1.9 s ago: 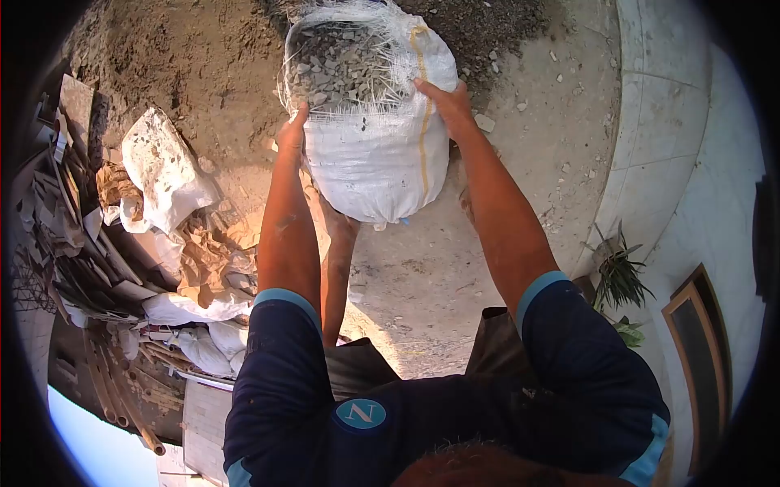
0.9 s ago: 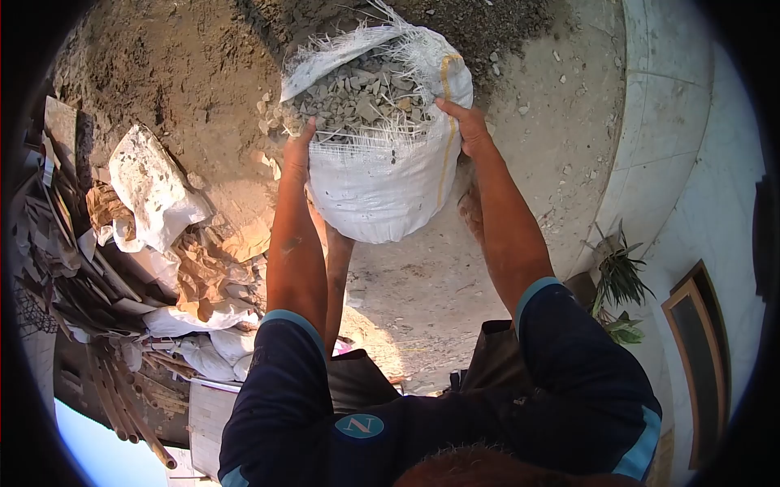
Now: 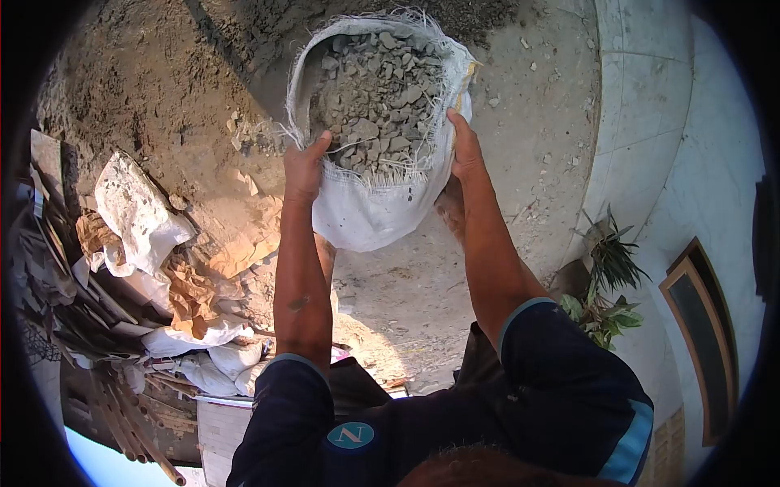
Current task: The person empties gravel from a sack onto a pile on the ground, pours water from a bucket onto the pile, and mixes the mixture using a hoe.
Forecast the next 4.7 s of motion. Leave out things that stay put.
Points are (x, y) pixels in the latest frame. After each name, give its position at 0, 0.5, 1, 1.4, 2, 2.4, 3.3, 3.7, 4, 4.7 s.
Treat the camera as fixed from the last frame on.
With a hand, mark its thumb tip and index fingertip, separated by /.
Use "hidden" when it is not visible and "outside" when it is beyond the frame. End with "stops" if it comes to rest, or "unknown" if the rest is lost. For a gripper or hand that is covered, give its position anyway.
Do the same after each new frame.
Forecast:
white woven gravel sack: (378, 140) (375, 135) (365, 144) (361, 141) (354, 170) (358, 164) (363, 165) (367, 175) (364, 177) (357, 181)
left hand: (323, 138)/(323, 130) (293, 82)/(303, 87) (297, 108)/(310, 100) (276, 79)/(296, 73) (268, 118)/(290, 107) (287, 90)/(300, 99) (301, 118)/(303, 120) (307, 141)/(327, 146) (327, 149)/(326, 137) (299, 129)/(309, 128)
right hand: (450, 115)/(437, 114) (472, 82)/(449, 83) (417, 128)/(414, 119) (472, 74)/(444, 71) (418, 105)/(408, 95) (419, 80)/(413, 76) (443, 114)/(432, 116) (432, 125)/(424, 125) (427, 122)/(422, 114) (425, 90)/(410, 84)

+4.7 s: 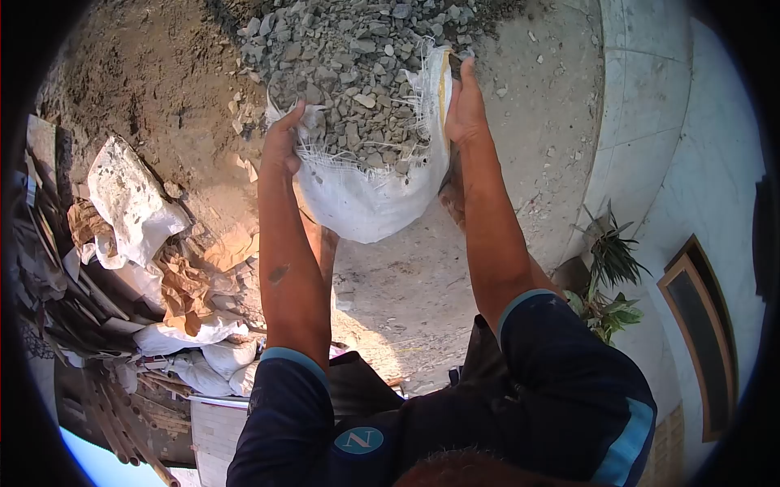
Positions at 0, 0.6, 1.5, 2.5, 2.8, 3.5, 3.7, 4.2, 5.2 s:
white woven gravel sack: (368, 161) (370, 160) (375, 166) (375, 164) (376, 183) (373, 205) (362, 227) (355, 329) (254, 433)
left hand: (306, 108)/(316, 109) (303, 108)/(307, 109) (357, 145)/(340, 135) (297, 162)/(307, 151) (288, 201)/(298, 189) (347, 256)/(329, 243) (317, 273)/(316, 261) (336, 391)/(335, 379) (263, 441)/(266, 430)
right hand: (440, 71)/(423, 66) (424, 68)/(427, 54) (387, 152)/(401, 115) (438, 97)/(432, 100) (446, 128)/(440, 120) (443, 194)/(450, 193) (452, 239)/(456, 233) (464, 335)/(468, 330) (209, 445)/(210, 442)

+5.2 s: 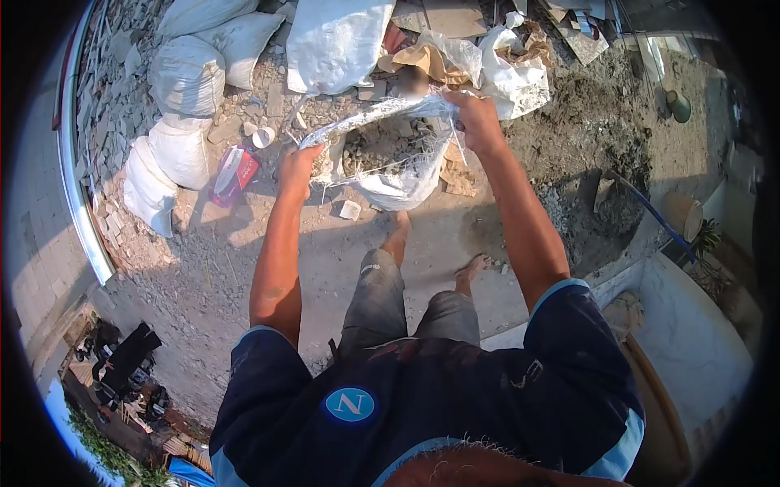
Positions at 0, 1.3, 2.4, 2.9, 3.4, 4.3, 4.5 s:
white woven gravel sack: (388, 151) (347, 83) stops
left hand: (322, 142)/(321, 146) (292, 261)/(294, 260) (557, 393)/(551, 385) (511, 384)/(503, 378) (488, 258)/(478, 254) (415, 173)/(399, 174) (513, 158)/(494, 159)
right hand: (445, 91)/(448, 97) (483, 376)/(484, 373) outside outside (391, 420)/(396, 420) (629, 372)/(629, 364) (648, 347)/(645, 339)

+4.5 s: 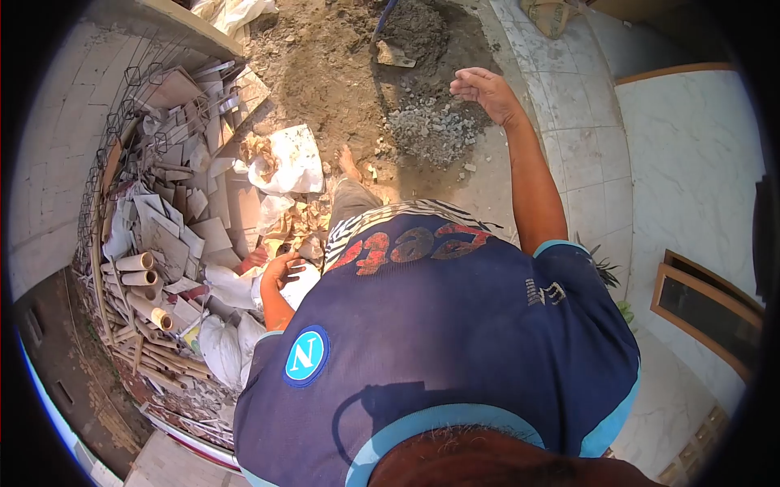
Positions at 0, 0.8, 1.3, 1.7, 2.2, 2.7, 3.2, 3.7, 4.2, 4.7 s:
hoe with blue handle: (383, 24) (383, 24) (383, 24) (386, 34) (389, 24) (372, 12) (377, 115) (393, 96) (409, 152) (418, 94)
left hand: (293, 253)/(300, 258) outside outside outside outside outside (379, 3)/(381, 8) outside/(369, 1) (408, 74)/(410, 75) (397, 4)/(400, 6)
right hand: (466, 77)/(459, 81) (442, 112)/(444, 119) (422, 3)/(422, 11) (345, 47)/(340, 52) (395, 13)/(380, 16) (403, 7)/(401, 6) (432, 61)/(427, 66) (420, 48)/(418, 55) (442, 114)/(437, 121) (431, 44)/(427, 51)

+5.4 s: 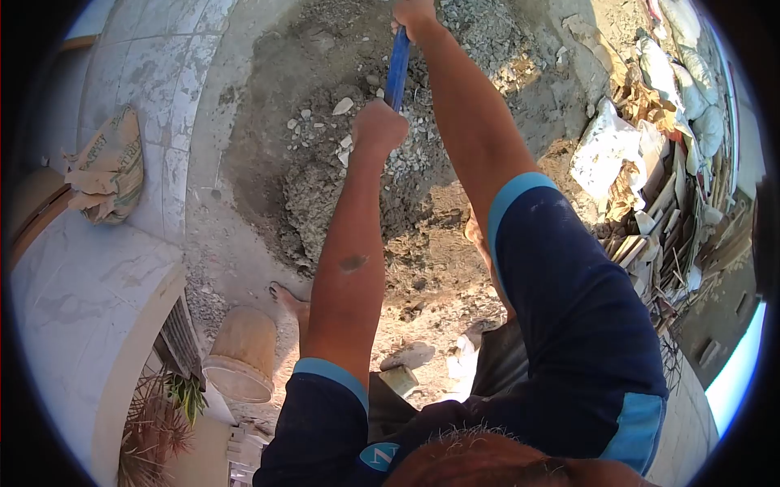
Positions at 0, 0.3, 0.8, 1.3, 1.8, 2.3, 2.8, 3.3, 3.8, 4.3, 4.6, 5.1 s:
hoe with blue handle: (399, 58) (398, 119) (415, 213) (356, 119) (409, 260) (454, 35) (434, 173) (367, 314) (511, 92) (485, 164) (428, 276) (530, 75)
left hand: (403, 132)/(393, 132) (397, 259)/(395, 257) (423, 375)/(418, 369) (399, 249)/(393, 249) (427, 389)/(420, 381) (460, 87)/(455, 85) (419, 321)/(410, 317) (331, 457)/(328, 451) (493, 167)/(486, 164) (426, 325)/(420, 317) (377, 431)/(371, 425) (538, 152)/(529, 149)
right hand: (392, 30)/(406, 24) (385, 143)/(400, 134) (399, 291)/(407, 276) (350, 140)/(356, 142) (404, 329)/(416, 314) (438, 12)/(452, 9) (409, 217)/(437, 197) (347, 327)/(356, 322) (513, 45)/(513, 49) (458, 168)/(465, 168) (409, 299)/(426, 288) (517, 27)/(529, 26)

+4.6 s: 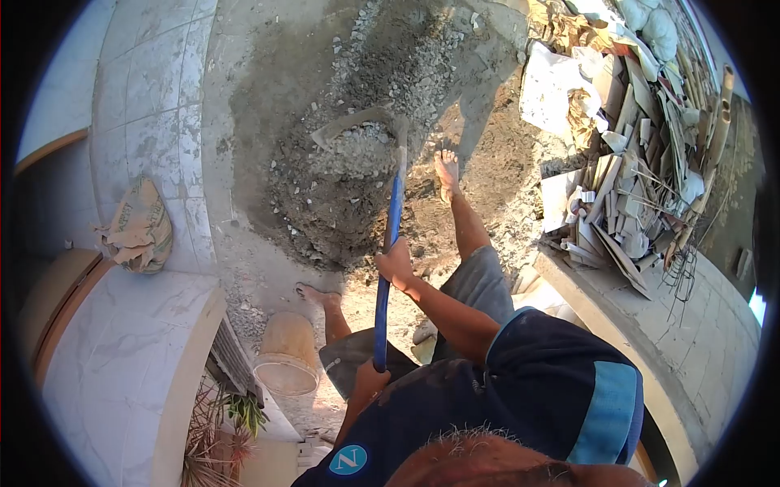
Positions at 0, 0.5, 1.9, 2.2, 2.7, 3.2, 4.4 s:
hoe with blue handle: (392, 229) (421, 58) (387, 83) (358, 190) (376, 272) (475, 61) (450, 111)
left hand: (387, 366)/(383, 363) (437, 113)/(431, 113) (390, 136)/(387, 137) (377, 291)/(374, 285) (368, 403)/(362, 399) (476, 111)/(469, 109) (431, 243)/(424, 241)
right hand: (382, 249)/(395, 239) (405, 24)/(417, 17) (378, 34)/(379, 37) (347, 171)/(367, 151) (357, 316)/(377, 294) (467, 33)/(475, 27) (434, 138)/(452, 124)

